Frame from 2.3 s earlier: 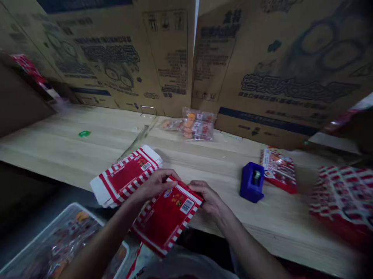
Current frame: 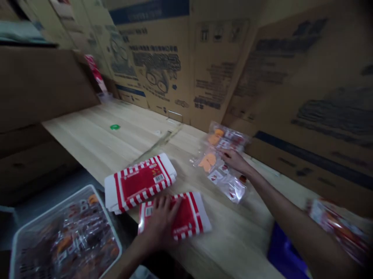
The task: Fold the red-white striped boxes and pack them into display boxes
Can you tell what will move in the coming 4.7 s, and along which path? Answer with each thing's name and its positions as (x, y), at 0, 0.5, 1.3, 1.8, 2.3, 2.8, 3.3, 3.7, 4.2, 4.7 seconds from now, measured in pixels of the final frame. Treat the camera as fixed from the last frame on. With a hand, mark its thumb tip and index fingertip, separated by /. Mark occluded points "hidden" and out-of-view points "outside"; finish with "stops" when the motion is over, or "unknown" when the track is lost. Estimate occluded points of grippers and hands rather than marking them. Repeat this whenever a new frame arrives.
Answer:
red-white striped box: (174, 216) (172, 225) (173, 226) (176, 226) (176, 231) (181, 217) outside outside outside outside
clear plastic snack packet: (221, 174) (234, 244) (222, 236) (226, 229) (221, 240) (212, 255) hidden hidden hidden hidden
left hand: (176, 239)/(181, 200) (174, 244)/(182, 204) (173, 252)/(185, 209) (180, 252)/(186, 211) (177, 254)/(186, 211) (185, 242)/(180, 201) (187, 244)/(189, 216) (195, 247)/(189, 244) (194, 242)/(196, 231) (194, 240)/(194, 243)
right hand: (220, 155)/(214, 152) (223, 209)/(212, 202) (205, 218)/(196, 209) (203, 227)/(198, 215) unknown

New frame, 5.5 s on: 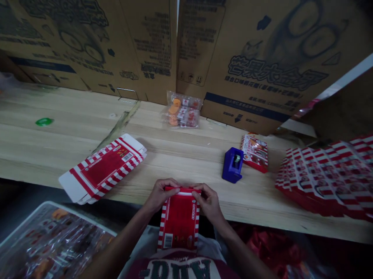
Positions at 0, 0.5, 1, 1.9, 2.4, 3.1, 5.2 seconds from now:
red-white striped box: (180, 219) (180, 219) (177, 220) (183, 225) (182, 224) (189, 198) (271, 147)
red-white striped box: (103, 168) (103, 168) (103, 168) (103, 168) (103, 168) (103, 168) (110, 155)
left hand: (180, 191)/(178, 191) (178, 188)/(176, 190) (176, 187)/(174, 189) (183, 192)/(181, 192) (183, 194)/(178, 191) (184, 205)/(190, 200) (119, 167)/(103, 134)
right hand: (192, 193)/(192, 194) (238, 170)/(238, 173) (235, 181)/(232, 183) (184, 194)/(188, 188) (183, 193)/(189, 187) (207, 165)/(204, 171) (230, 172)/(230, 167)

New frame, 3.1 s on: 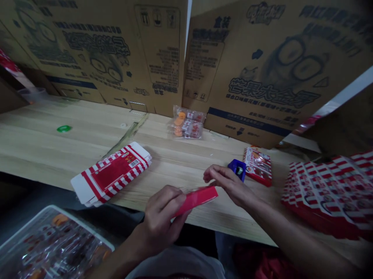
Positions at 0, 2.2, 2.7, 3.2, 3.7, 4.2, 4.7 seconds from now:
red-white striped box: (192, 201) (265, 157) stops
red-white striped box: (111, 173) (122, 159) (181, 179) (190, 182) (179, 212) (178, 215) (177, 219)
left hand: (187, 207)/(193, 201) (129, 171)/(118, 140) (178, 196)/(168, 163) (174, 188)/(171, 196) (173, 186)/(172, 170) (170, 179)/(169, 182) (172, 182)/(171, 184)
right hand: (210, 172)/(207, 178) (232, 182)/(233, 178) (183, 190)/(182, 182) unknown

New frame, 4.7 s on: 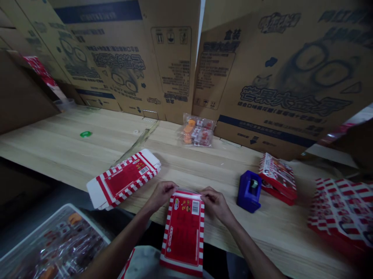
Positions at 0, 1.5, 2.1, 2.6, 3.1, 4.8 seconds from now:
red-white striped box: (184, 232) (183, 235) (164, 222) (164, 223) (164, 230) (180, 198)
clear plastic snack packet: (198, 130) (198, 130) (198, 130) (198, 130) (198, 130) (197, 120)
left hand: (180, 191)/(179, 193) (175, 199)/(176, 196) (172, 186)/(172, 186) (184, 188)/(181, 191) (189, 196)/(185, 199) (180, 205)/(193, 193)
right hand: (201, 196)/(199, 197) (244, 200)/(244, 198) unknown

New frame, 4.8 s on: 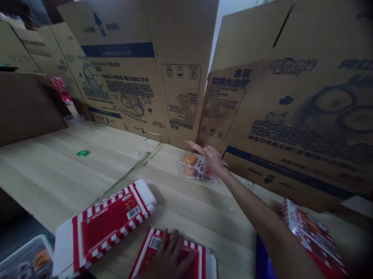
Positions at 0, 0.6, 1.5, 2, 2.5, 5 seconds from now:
red-white striped box: (174, 258) outside (150, 274) (153, 273) (153, 272) (153, 254)
clear plastic snack packet: (203, 154) (210, 264) outside outside outside (200, 239)
large flattened cardboard carton: (149, 71) (149, 71) (149, 71) (149, 71) (149, 71) (134, 65)
left hand: (174, 269)/(192, 253) outside/(152, 247) outside/(167, 242) outside/(170, 245) outside/(170, 243) (164, 60)/(160, 36)
right hand: (206, 155)/(202, 154) (197, 252)/(195, 256) (187, 249)/(179, 248) (190, 241)/(187, 237) (190, 239)/(184, 240) (188, 119)/(188, 122)

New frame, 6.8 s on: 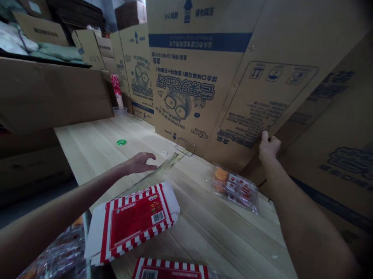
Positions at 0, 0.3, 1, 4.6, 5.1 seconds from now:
large flattened cardboard carton: (224, 78) (221, 77) (212, 74) (122, 65) (123, 23)

